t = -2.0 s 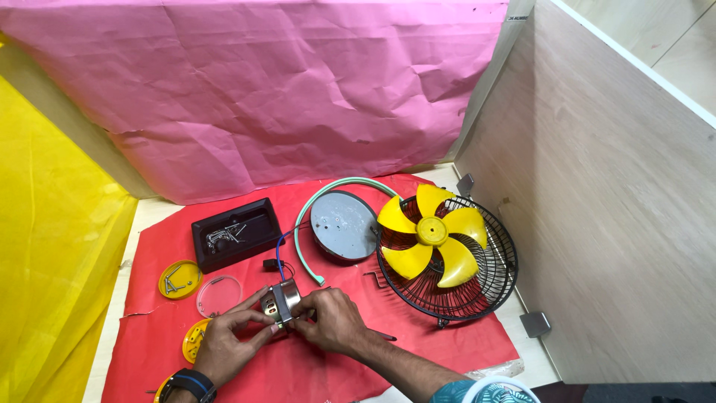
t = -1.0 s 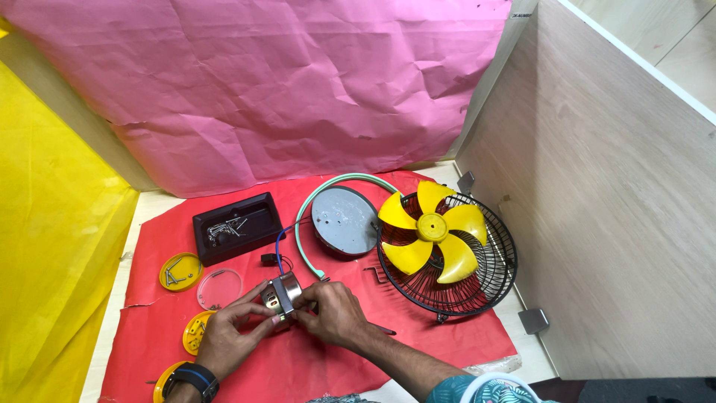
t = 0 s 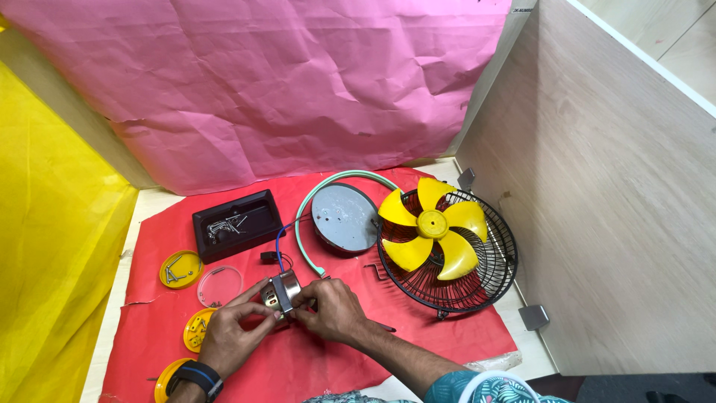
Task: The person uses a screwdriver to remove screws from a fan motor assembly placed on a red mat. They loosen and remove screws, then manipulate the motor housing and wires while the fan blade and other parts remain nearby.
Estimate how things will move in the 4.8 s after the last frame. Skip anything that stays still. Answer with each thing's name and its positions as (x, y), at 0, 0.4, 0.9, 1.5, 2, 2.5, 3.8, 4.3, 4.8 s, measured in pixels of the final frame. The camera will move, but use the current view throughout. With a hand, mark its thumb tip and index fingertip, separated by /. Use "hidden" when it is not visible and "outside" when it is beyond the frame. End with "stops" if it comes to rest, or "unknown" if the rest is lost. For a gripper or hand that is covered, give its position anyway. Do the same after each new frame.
long silver motor screw: hidden hidden hidden (282, 315) (281, 315) (278, 317) (278, 313) (259, 285) hidden
left hand: (272, 320)/(271, 314) (272, 321)/(271, 317) (272, 318)/(274, 313) (201, 320)/(186, 315) (180, 285)/(166, 281) (264, 320)/(261, 308) (280, 317)/(269, 302) (255, 291)/(256, 283) (172, 274)/(174, 269)
right hand: (295, 315)/(294, 305) (294, 316)/(295, 304) (294, 312)/(297, 301) (295, 312)/(297, 304) (293, 315)/(293, 306) (291, 314)/(294, 305) (315, 283)/(316, 289) (299, 280)/(300, 288) (308, 281)/(311, 289)

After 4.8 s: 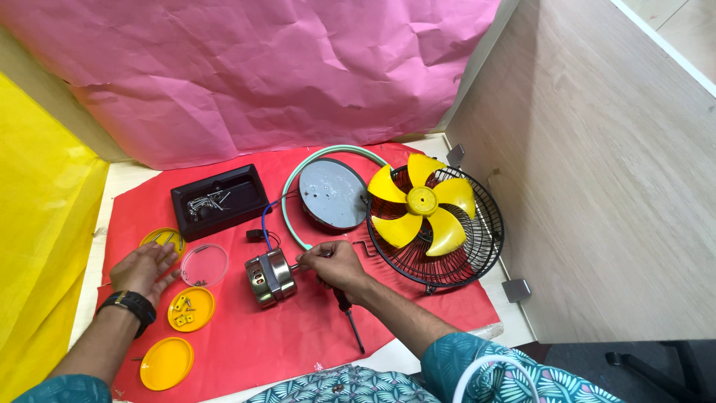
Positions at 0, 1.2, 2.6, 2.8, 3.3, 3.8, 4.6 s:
metal fan motor with wires: (271, 278) (274, 267) stops
dark-handled screwdriver: (346, 307) (346, 307) (334, 262) (340, 250) (340, 239) stops
left hand: (157, 248)/(159, 243) (275, 287)/(270, 257) (267, 283)/(270, 256) (259, 273)/(261, 249) (259, 272)/(264, 248) (264, 274)/(263, 249) (262, 275)/(260, 267)
right hand: (299, 256)/(302, 264) (294, 265)/(289, 265) (368, 239)/(369, 235) (375, 229)/(378, 224) (375, 221)/(377, 216) (368, 218)/(370, 213) (366, 215)/(367, 209)

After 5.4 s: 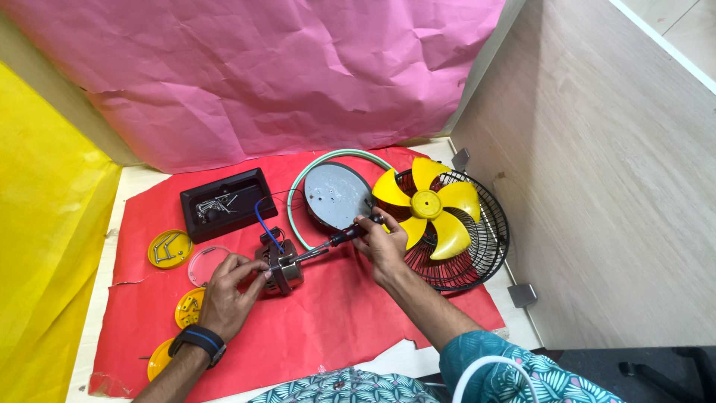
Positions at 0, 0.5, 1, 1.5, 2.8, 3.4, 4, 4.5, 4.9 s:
dark-handled screwdriver: (338, 240) (337, 238) (344, 236) (349, 299) stops
left hand: (267, 277)/(264, 268) (267, 271)/(263, 261) (266, 271)/(264, 260) (270, 267)/(267, 257) stops
right hand: (360, 218)/(372, 208) (366, 219)/(374, 211) (382, 213)/(387, 197) (284, 263)/(287, 254) (284, 263)/(288, 263) stops

